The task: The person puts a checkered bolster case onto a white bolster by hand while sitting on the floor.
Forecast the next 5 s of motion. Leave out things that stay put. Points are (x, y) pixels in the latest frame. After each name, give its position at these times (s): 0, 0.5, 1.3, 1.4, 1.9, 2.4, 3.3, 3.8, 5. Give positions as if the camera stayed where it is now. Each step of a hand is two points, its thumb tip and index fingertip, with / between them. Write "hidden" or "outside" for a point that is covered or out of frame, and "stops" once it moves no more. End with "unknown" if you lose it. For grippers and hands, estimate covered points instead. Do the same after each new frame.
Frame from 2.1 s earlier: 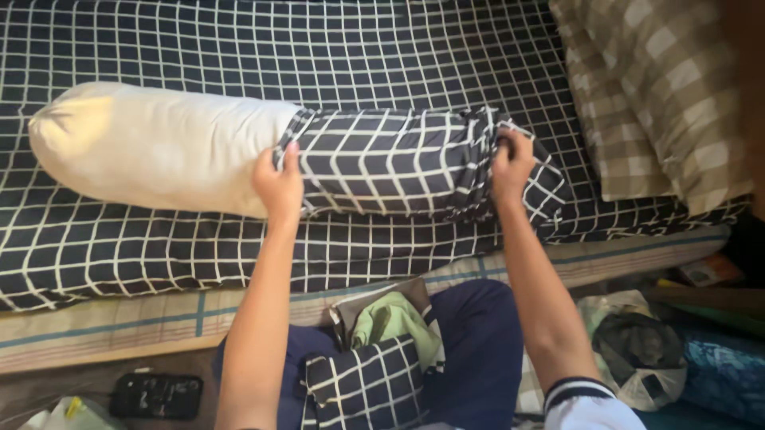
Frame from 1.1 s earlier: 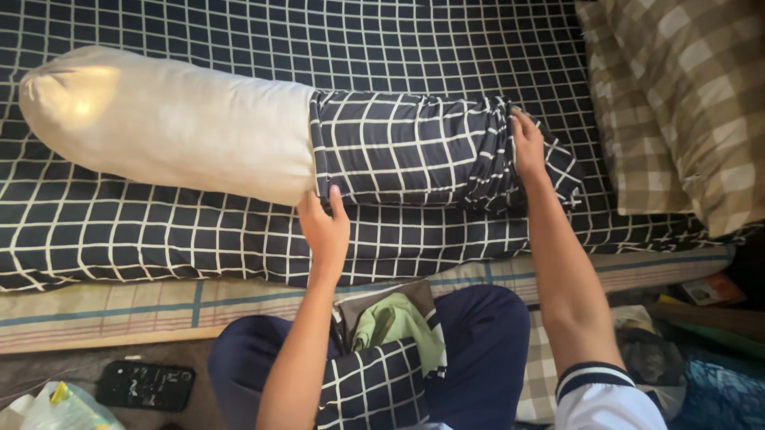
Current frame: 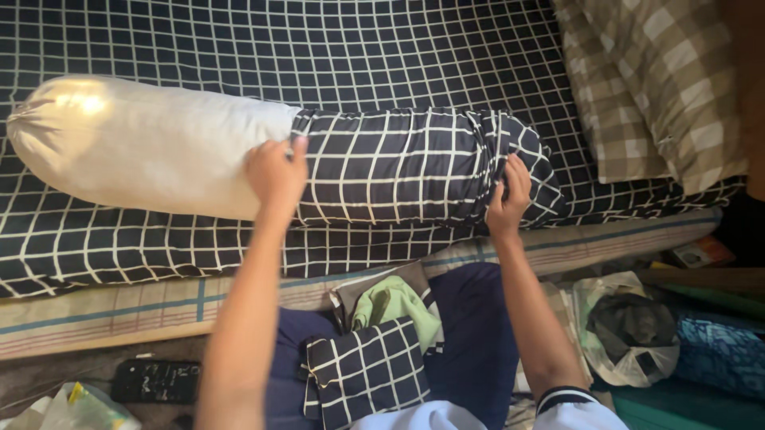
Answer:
white bolster: (167, 149) (151, 165) (162, 163) (158, 177) (158, 170) (166, 176) (176, 165) (182, 164) (178, 170)
black checkered bolster case: (418, 167) (398, 173) (404, 189) (406, 188) (411, 118) (415, 129) (413, 131) (415, 135) (407, 144)
left hand: (303, 137)/(289, 154) (260, 172)/(248, 188) (262, 170)/(235, 157) (272, 168)/(248, 150) (350, 158)/(319, 109) (351, 181)/(334, 130) (425, 147)/(400, 152) (382, 136)/(379, 153) (383, 165)/(376, 173)
right hand: (502, 182)/(506, 161) (495, 186)/(495, 168) (405, 151)/(425, 154) (408, 146)/(429, 152) (408, 145)/(422, 135) (391, 177)/(391, 178) (488, 104)/(491, 94) (485, 107)/(482, 100) (486, 143)/(486, 129)

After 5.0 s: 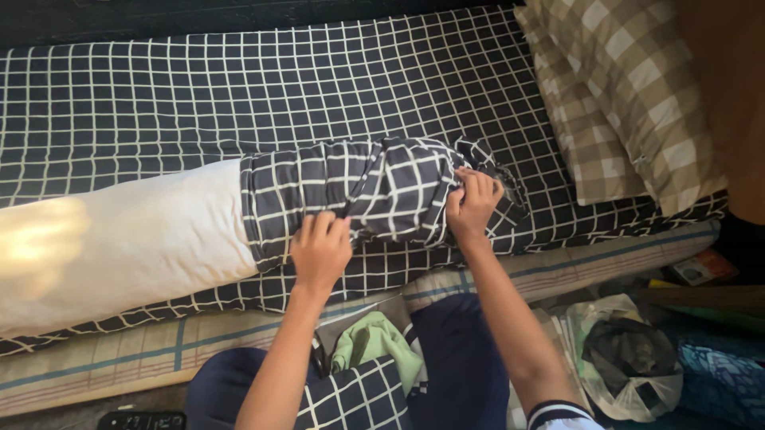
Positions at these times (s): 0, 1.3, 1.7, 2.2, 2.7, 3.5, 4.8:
white bolster: (134, 245) (140, 246) (129, 254) (123, 268) (117, 265) (115, 234) (108, 207)
black checkered bolster case: (377, 195) (376, 199) (372, 202) (374, 209) (373, 201) (375, 176) (367, 155)
left hand: (351, 220)/(344, 227) (354, 165)/(337, 179) (344, 174)/(333, 186) (303, 170)/(295, 180) (327, 202)/(315, 225) (350, 207)/(333, 219) (323, 206)/(321, 222)
right hand: (458, 187)/(458, 173) (440, 170)/(437, 163) (443, 183)/(438, 172) (444, 181)/(440, 174) (393, 179)/(402, 159) (384, 116)/(393, 113) (377, 111)/(374, 98)

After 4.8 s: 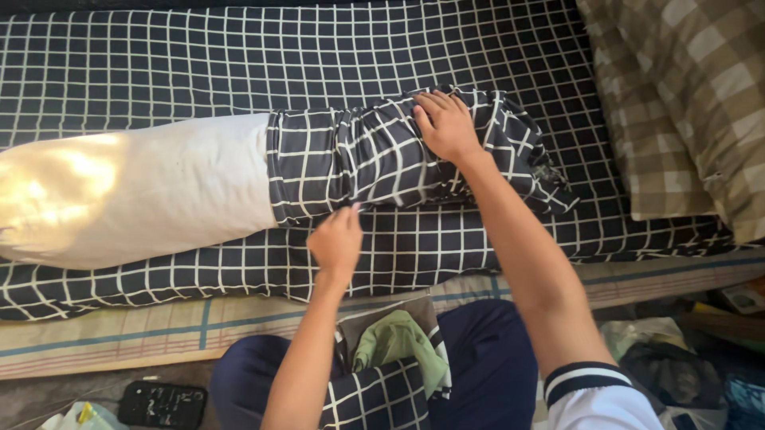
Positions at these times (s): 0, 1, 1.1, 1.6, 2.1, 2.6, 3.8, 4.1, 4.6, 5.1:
white bolster: (146, 191) (156, 196) (153, 193) (159, 202) (135, 217) (128, 239) (94, 265) (119, 249) (111, 216) (99, 215)
black checkered bolster case: (404, 155) (399, 161) (392, 161) (414, 175) (408, 190) (412, 203) (385, 217) (401, 209) (401, 178) (386, 183)
left hand: (355, 205)/(351, 221) (360, 199)/(361, 200) (347, 199)/(340, 213) (338, 203)/(327, 207) (307, 227)/(303, 237) (360, 194)/(340, 193) (218, 203)/(211, 219) (299, 259)/(282, 260) (286, 216)/(277, 223) (236, 241)/(232, 245)
right hand: (418, 111)/(416, 97) (443, 129)/(442, 112) (440, 132)/(441, 115) (428, 139)/(434, 129) (449, 175)/(452, 163) (455, 213)/(456, 199) (436, 166)/(444, 165) (442, 143)/(450, 146) (407, 131)/(413, 122) (417, 125)/(418, 124)

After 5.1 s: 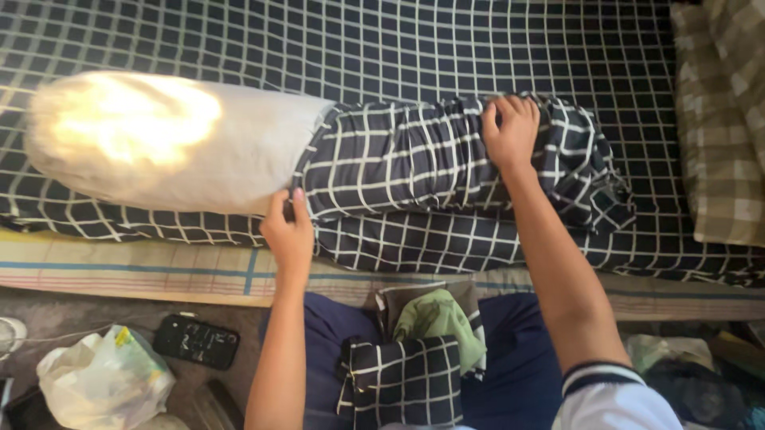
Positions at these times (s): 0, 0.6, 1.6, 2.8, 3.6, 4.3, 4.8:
white bolster: (179, 143) (167, 191) (161, 230) (203, 152) (207, 146) (219, 149) (211, 155)
black checkered bolster case: (452, 158) (460, 204) (450, 213) (448, 189) (453, 183) (454, 185) (455, 196)
left hand: (300, 191)/(293, 195) (343, 167)/(325, 165) (301, 169)/(291, 185) (300, 156)/(291, 165) (422, 173)/(422, 154) (448, 179)/(436, 183) (421, 195)/(410, 195)
right hand: (490, 105)/(490, 105) (483, 211)/(488, 192) (505, 150)/(507, 179) (490, 215)/(492, 227) (529, 149)/(526, 139) (523, 170)/(525, 151) (519, 173)/(528, 182)

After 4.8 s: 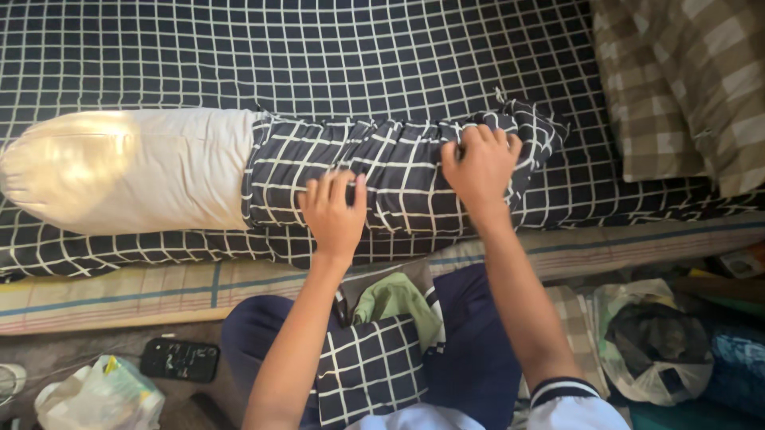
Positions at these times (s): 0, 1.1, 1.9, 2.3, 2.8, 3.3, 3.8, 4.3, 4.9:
white bolster: (137, 171) (131, 183) (108, 167) (120, 171) (111, 176) (96, 201) (97, 212) (91, 211) (97, 187)
black checkered bolster case: (397, 173) (387, 183) (386, 166) (392, 167) (389, 180) (391, 197) (393, 202) (380, 205) (375, 173)
left hand: (363, 178)/(353, 180) (340, 142)/(336, 143) (282, 139)/(267, 123) (272, 178)/(256, 181) (255, 194)/(242, 202) (281, 167)/(263, 170) (262, 196)/(258, 197) (195, 201)/(202, 207) (257, 212)/(247, 218)
right hand: (454, 140)/(465, 148) (452, 169)/(459, 177) (416, 164)/(425, 135) (413, 162)/(430, 144) (406, 165)/(407, 141) (405, 212)/(407, 186) (405, 214)/(409, 189) (411, 212)/(415, 188) (398, 149)/(401, 134)

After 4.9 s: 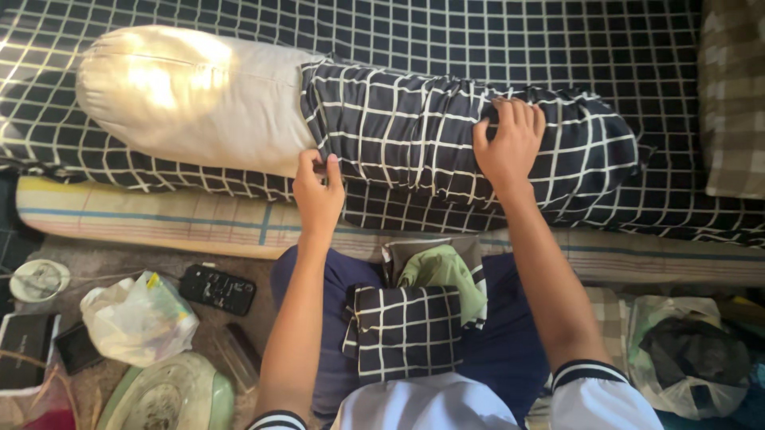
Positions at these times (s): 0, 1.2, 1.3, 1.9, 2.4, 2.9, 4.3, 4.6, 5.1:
white bolster: (201, 102) (200, 60) (203, 58) (204, 58) (189, 111) (191, 133) (233, 115) (229, 116) (201, 130)
black checkered bolster case: (460, 137) (462, 98) (465, 93) (463, 94) (457, 154) (456, 172) (480, 138) (478, 138) (451, 144)
left hand: (338, 156)/(324, 161) (287, 127)/(296, 138) (311, 141)/(314, 148) (290, 137)/(280, 133) (374, 107)/(359, 80) (369, 126)/(348, 125) (361, 111)/(354, 121) (353, 116)/(341, 125) (297, 130)/(289, 149)
right hand: (487, 118)/(494, 102) (509, 39)/(511, 42) (507, 34)/(511, 37) (506, 50)/(510, 55) (494, 154)/(499, 142) (483, 125)/(500, 131) (509, 147)/(512, 160) stops

